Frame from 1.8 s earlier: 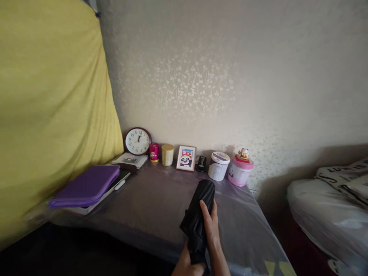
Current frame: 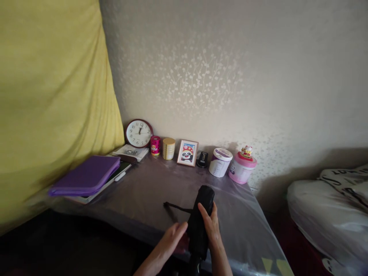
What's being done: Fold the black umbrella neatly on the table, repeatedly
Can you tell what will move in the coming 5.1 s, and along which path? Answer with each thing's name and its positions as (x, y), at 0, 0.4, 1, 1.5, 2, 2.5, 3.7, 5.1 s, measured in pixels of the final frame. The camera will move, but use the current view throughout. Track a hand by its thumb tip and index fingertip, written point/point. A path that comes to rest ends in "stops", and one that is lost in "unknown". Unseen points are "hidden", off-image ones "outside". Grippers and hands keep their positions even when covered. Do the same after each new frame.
black folding umbrella: (200, 221) (198, 219) (198, 224) (197, 224) (198, 224) (199, 221) (193, 213) (190, 216)
left hand: (188, 222)/(192, 231) (205, 259)/(204, 237) (199, 271)/(192, 230) (200, 268)/(197, 241) (197, 260)/(189, 227) (196, 259)/(190, 231) (185, 233)/(189, 214) (178, 240)/(179, 215)
right hand: (201, 204)/(211, 199) (201, 202)/(208, 198) (199, 205)/(210, 200) (198, 205)/(205, 198) (202, 204)/(205, 202) (199, 205)/(205, 202) (196, 211)/(193, 206) (201, 203)/(200, 203)

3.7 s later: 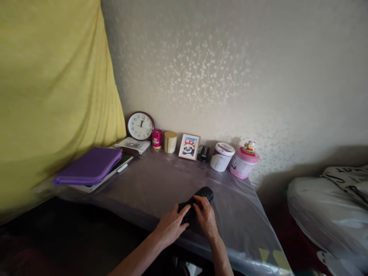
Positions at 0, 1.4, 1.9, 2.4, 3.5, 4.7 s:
black folding umbrella: (193, 205) (191, 208) (192, 206) (192, 206) (186, 204) (199, 196)
left hand: (185, 223)/(190, 206) (179, 229)/(180, 206) (172, 235)/(187, 211) (165, 230)/(182, 208) (166, 215)/(168, 200) (179, 210)/(184, 187)
right hand: (197, 204)/(194, 198) (202, 196)/(201, 196) (188, 201)/(184, 202) (210, 206)/(206, 209) (226, 213)/(222, 215) (226, 214)/(221, 216)

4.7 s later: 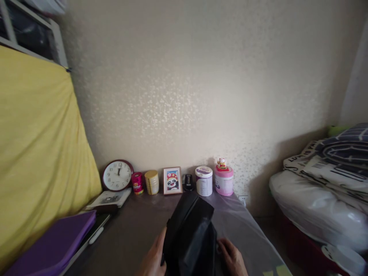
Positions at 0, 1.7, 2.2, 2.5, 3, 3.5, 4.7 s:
black folding umbrella: (187, 232) (188, 233) (193, 242) (194, 245) (196, 253) (197, 256) (203, 242)
left hand: (168, 262)/(169, 229) (179, 269)/(181, 268) (181, 275)/(181, 255) outside/(181, 255) outside/(180, 249) outside/(179, 251) outside/(195, 263)
right hand: (218, 242)/(216, 247) (207, 244)/(208, 248) (247, 255)/(241, 257) (229, 225)/(226, 226) (195, 226)/(186, 216) (192, 220)/(187, 222) (194, 266)/(188, 251)

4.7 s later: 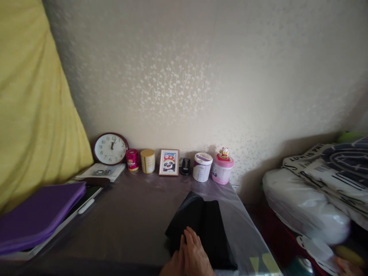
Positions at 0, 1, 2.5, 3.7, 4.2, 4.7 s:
left hand: (184, 266)/(186, 242) outside/(181, 239) unknown
right hand: (186, 247)/(181, 232) (187, 198)/(187, 198) (186, 214)/(185, 214) (176, 228)/(170, 233) (185, 211)/(180, 214) (191, 195)/(187, 197)

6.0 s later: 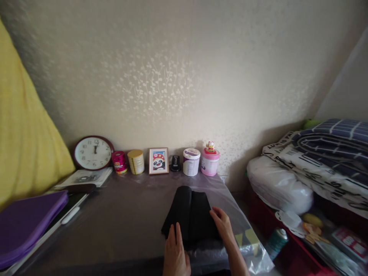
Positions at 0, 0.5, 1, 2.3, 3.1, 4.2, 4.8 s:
left hand: (179, 257)/(177, 225) (179, 257)/(177, 226) (180, 256)/(176, 226) (177, 252)/(174, 229) (178, 251)/(173, 229) (177, 246)/(173, 230) (177, 246)/(173, 231)
right hand: (212, 211)/(212, 209) (207, 200)/(204, 203) (184, 190)/(184, 189) (178, 214)/(171, 213) (180, 189)/(178, 189) (213, 215)/(208, 212) (207, 202)/(206, 209)

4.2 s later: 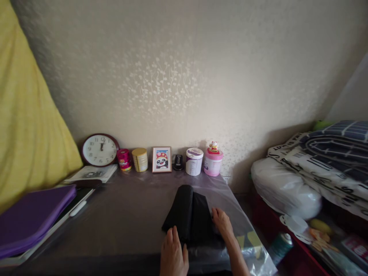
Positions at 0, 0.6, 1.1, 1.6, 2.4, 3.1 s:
right hand: (214, 215)/(210, 212) (209, 202)/(208, 209) (206, 197)/(204, 202) (191, 187)/(189, 188) (173, 197)/(172, 196) (183, 196)/(178, 193)

